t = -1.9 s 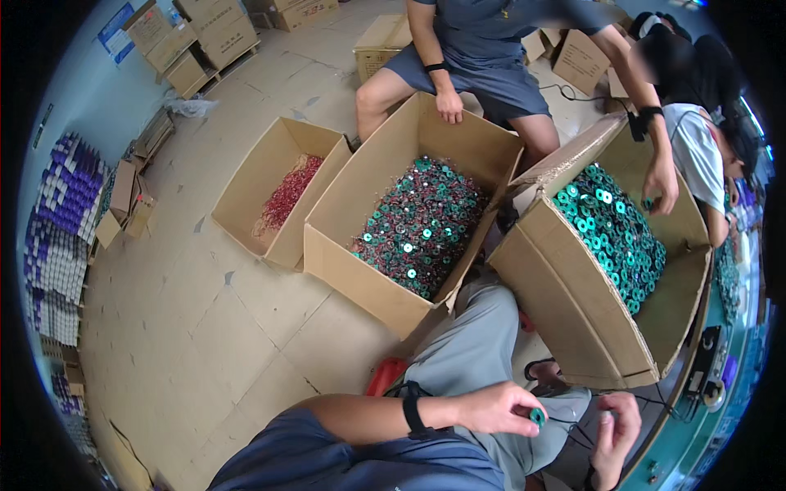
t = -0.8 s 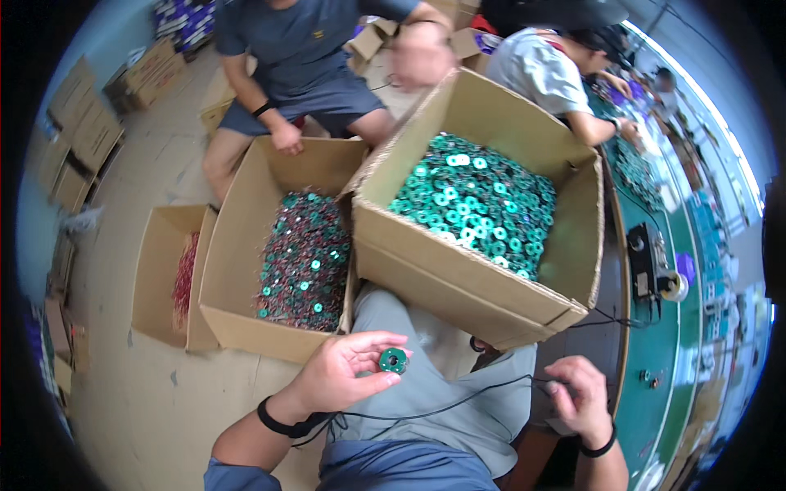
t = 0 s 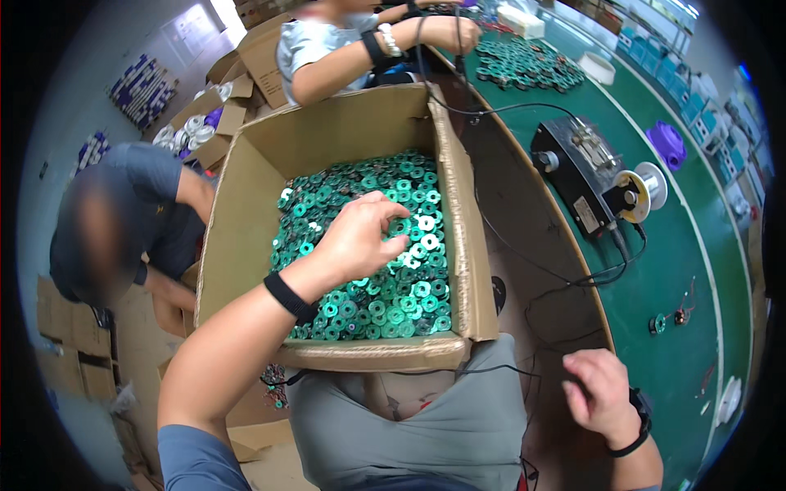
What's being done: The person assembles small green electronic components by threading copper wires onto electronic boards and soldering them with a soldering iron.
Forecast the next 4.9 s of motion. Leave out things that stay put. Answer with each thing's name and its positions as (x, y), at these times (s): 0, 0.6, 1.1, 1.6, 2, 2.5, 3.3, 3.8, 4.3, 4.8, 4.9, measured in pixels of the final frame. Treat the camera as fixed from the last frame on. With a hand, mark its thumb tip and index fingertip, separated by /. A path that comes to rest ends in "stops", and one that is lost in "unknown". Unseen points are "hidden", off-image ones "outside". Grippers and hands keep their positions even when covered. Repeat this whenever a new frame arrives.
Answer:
left hand: (401, 239)/(402, 217) (411, 223)/(405, 214) (382, 220)/(386, 199) (454, 218)/(464, 223) (516, 245)/(524, 252) (507, 245)/(514, 252) (403, 185)/(413, 190) (181, 303)/(177, 275) (214, 394)/(211, 384) (284, 363)/(280, 361) (302, 364)/(298, 365)
right hand: (570, 382)/(570, 364) (557, 399)/(553, 383) (550, 395)/(544, 378) (516, 394)/(519, 376) (519, 391)/(520, 381) (522, 388)/(522, 379) (502, 392)/(508, 382) (540, 388)/(534, 371) (434, 409)/(407, 376) (312, 348)/(327, 274) (310, 352)/(341, 273)

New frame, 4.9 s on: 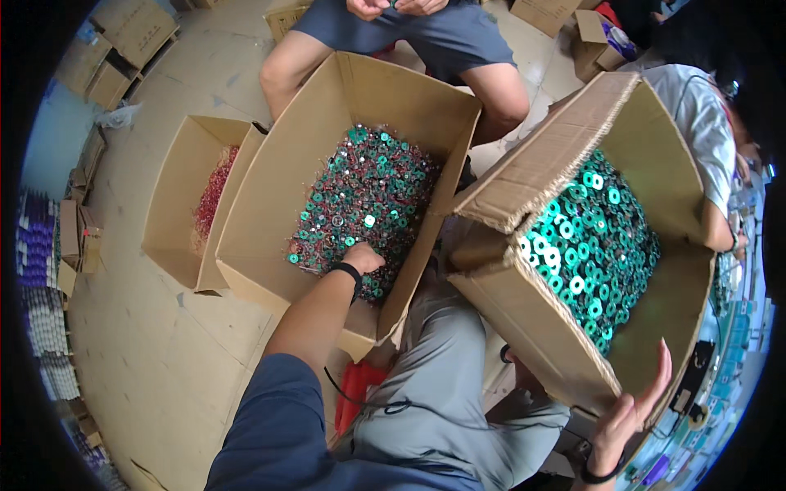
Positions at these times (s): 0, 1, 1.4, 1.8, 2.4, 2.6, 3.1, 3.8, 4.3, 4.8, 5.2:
bunch of green stators with red wires: hidden hidden hidden hidden hidden (354, 183) hidden (640, 472) stops
left hand: (382, 258)/(368, 249) (400, 254)/(392, 245) (395, 251)/(392, 250) (391, 244)/(391, 246) (355, 194)/(356, 195) (363, 135)/(365, 136) unknown
right hand: (629, 398)/(666, 350) (629, 389)/(656, 351) (627, 392)/(653, 354) (627, 387)/(649, 348) (630, 433)/(655, 395) outside/(641, 465) outside outside outside (619, 483)/(627, 481) outside

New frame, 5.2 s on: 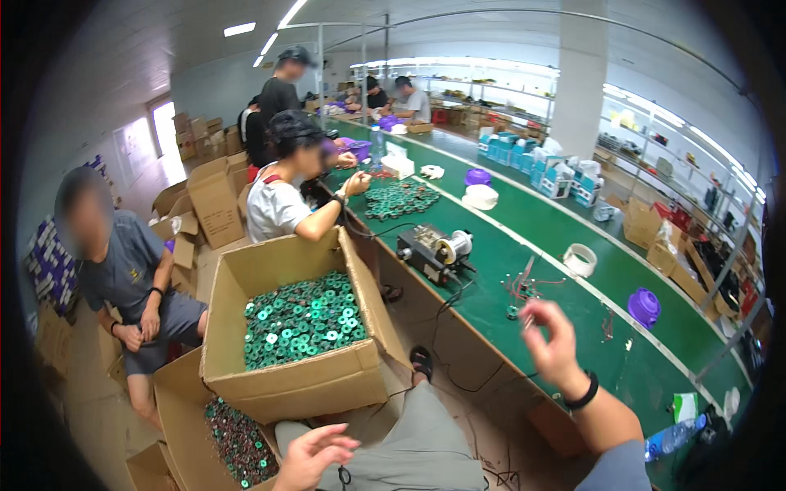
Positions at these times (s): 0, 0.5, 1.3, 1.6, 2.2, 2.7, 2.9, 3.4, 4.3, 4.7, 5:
round green circuit-board stator: (528, 324) (432, 427) (425, 393) (419, 398) (422, 403) stops
thin red wire with white connector: hidden (410, 467) (432, 401) (425, 400) (431, 403) stops
left hand: (341, 450)/(345, 429) (425, 427)/(439, 419) (427, 407)/(421, 387) (423, 416)/(417, 391) (421, 424)/(416, 402) (418, 421)/(413, 396) (422, 424)/(419, 400) (421, 425)/(418, 401) (417, 424)/(411, 402) (426, 426)/(420, 404) (424, 425)/(417, 403)
right hand: (524, 333)/(525, 308) (436, 436)/(416, 409) (434, 397)/(427, 406) (435, 395)/(430, 405) (439, 402)/(437, 409) (437, 406)/(435, 413) (438, 406)/(435, 413) (439, 407)/(438, 415) (442, 410)/(440, 409) (441, 405)/(444, 402) (441, 409)/(447, 406)

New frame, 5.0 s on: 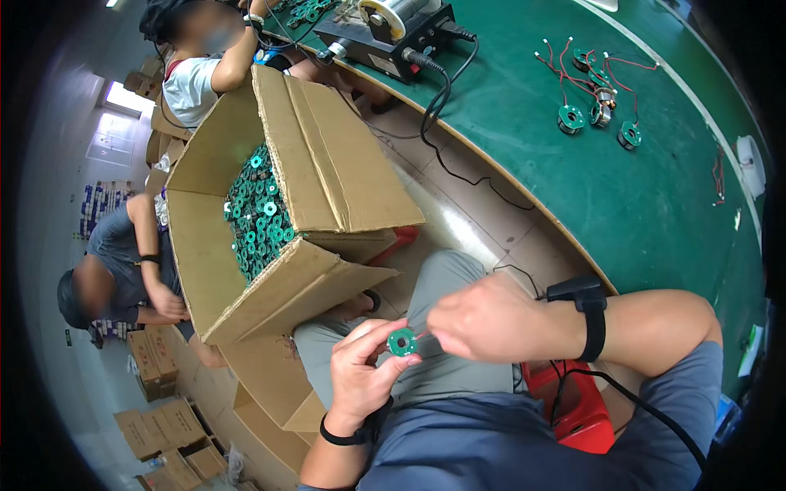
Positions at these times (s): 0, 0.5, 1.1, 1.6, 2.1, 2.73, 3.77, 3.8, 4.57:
round green circuit-board stator: (402, 342) (400, 341) (413, 342) (421, 341) (421, 340) (414, 345) (403, 340) (403, 341) (408, 345)
thin red wire with white connector: (424, 335) (423, 346) (437, 332) (446, 338) (444, 339) (432, 331) (426, 334) stops
left hand: (420, 358)/(406, 323) (418, 356)/(406, 322) (425, 358)/(418, 323) (429, 356)/(423, 322) (433, 358)/(427, 323) (427, 361)/(419, 328) (421, 357)/(408, 322) stops
right hand: (441, 337)/(453, 328) (447, 361)/(457, 353) (456, 348)/(467, 340) (471, 350)/(477, 341) (468, 355)/(477, 344) (455, 349)/(460, 339) (453, 351)/(463, 339) (452, 349)/(463, 337) (448, 353)/(456, 341)

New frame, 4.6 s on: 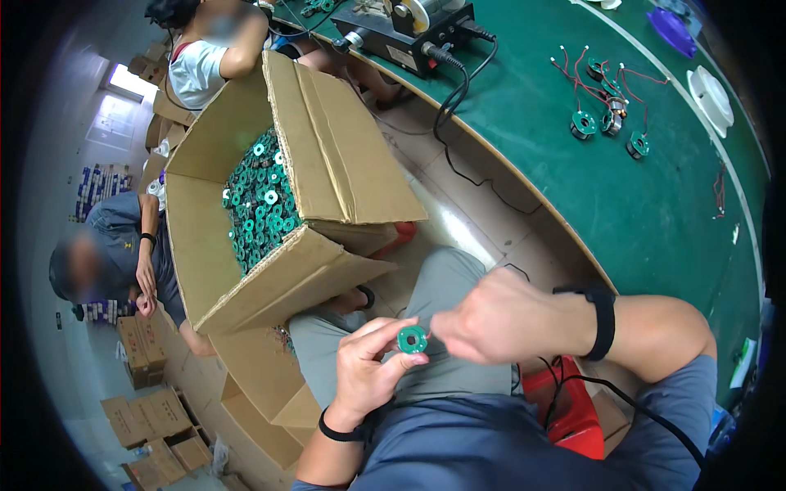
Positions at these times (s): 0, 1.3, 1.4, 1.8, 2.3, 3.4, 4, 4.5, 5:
round green circuit-board stator: (411, 340) (401, 341) (387, 338) (255, 320) (240, 209) (325, 191) hidden hidden hidden
thin red wire with white connector: (432, 333) (429, 306) (435, 329) hidden hidden hidden hidden hidden hidden
left hand: (426, 354)/(415, 320) (414, 357)/(405, 320) (402, 358)/(395, 316) (266, 332)/(253, 288) (248, 216)/(247, 202) (325, 202)/(320, 189) (311, 182)/(306, 161) (203, 23)/(215, 8) unknown
right hand: (452, 350)/(461, 338) (452, 318)/(464, 313) (453, 328)/(466, 324) (459, 321)/(467, 324) (473, 329)/(470, 337) (475, 314)/(473, 321) (477, 332)/(475, 331) (457, 346)/(460, 342) (440, 369)/(434, 361)

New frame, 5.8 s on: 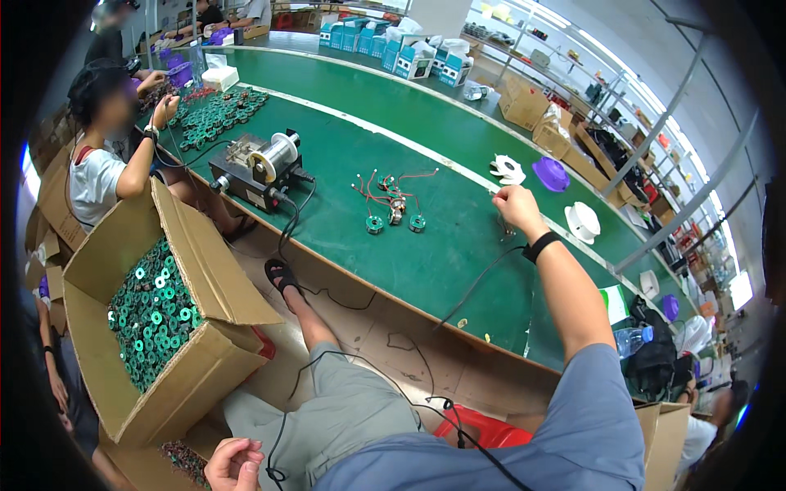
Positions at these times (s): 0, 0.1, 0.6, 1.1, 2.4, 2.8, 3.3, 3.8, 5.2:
round green stator with red wire: (416, 223) (416, 223) (416, 223) (342, 353) (317, 399) (335, 401) (337, 407) (347, 406) (345, 406)
thin red wire with white connector: (495, 194) (493, 199) (496, 213) (498, 230) stops
left hand: (251, 460)/(245, 440) (249, 462)/(244, 443) (247, 451)/(243, 435) (293, 435)/(290, 416) (327, 407)/(317, 392) (347, 412)/(335, 391) (350, 422)/(333, 398) (225, 458)/(227, 434) outside/(279, 471)
right hand: (491, 204)/(495, 202) (492, 207)/(499, 203) (448, 228)/(456, 208) (350, 361)/(342, 334) (342, 393)/(339, 387) (355, 398)/(353, 399) (357, 395)/(352, 396) (364, 398)/(365, 403) (362, 399)/(364, 402)

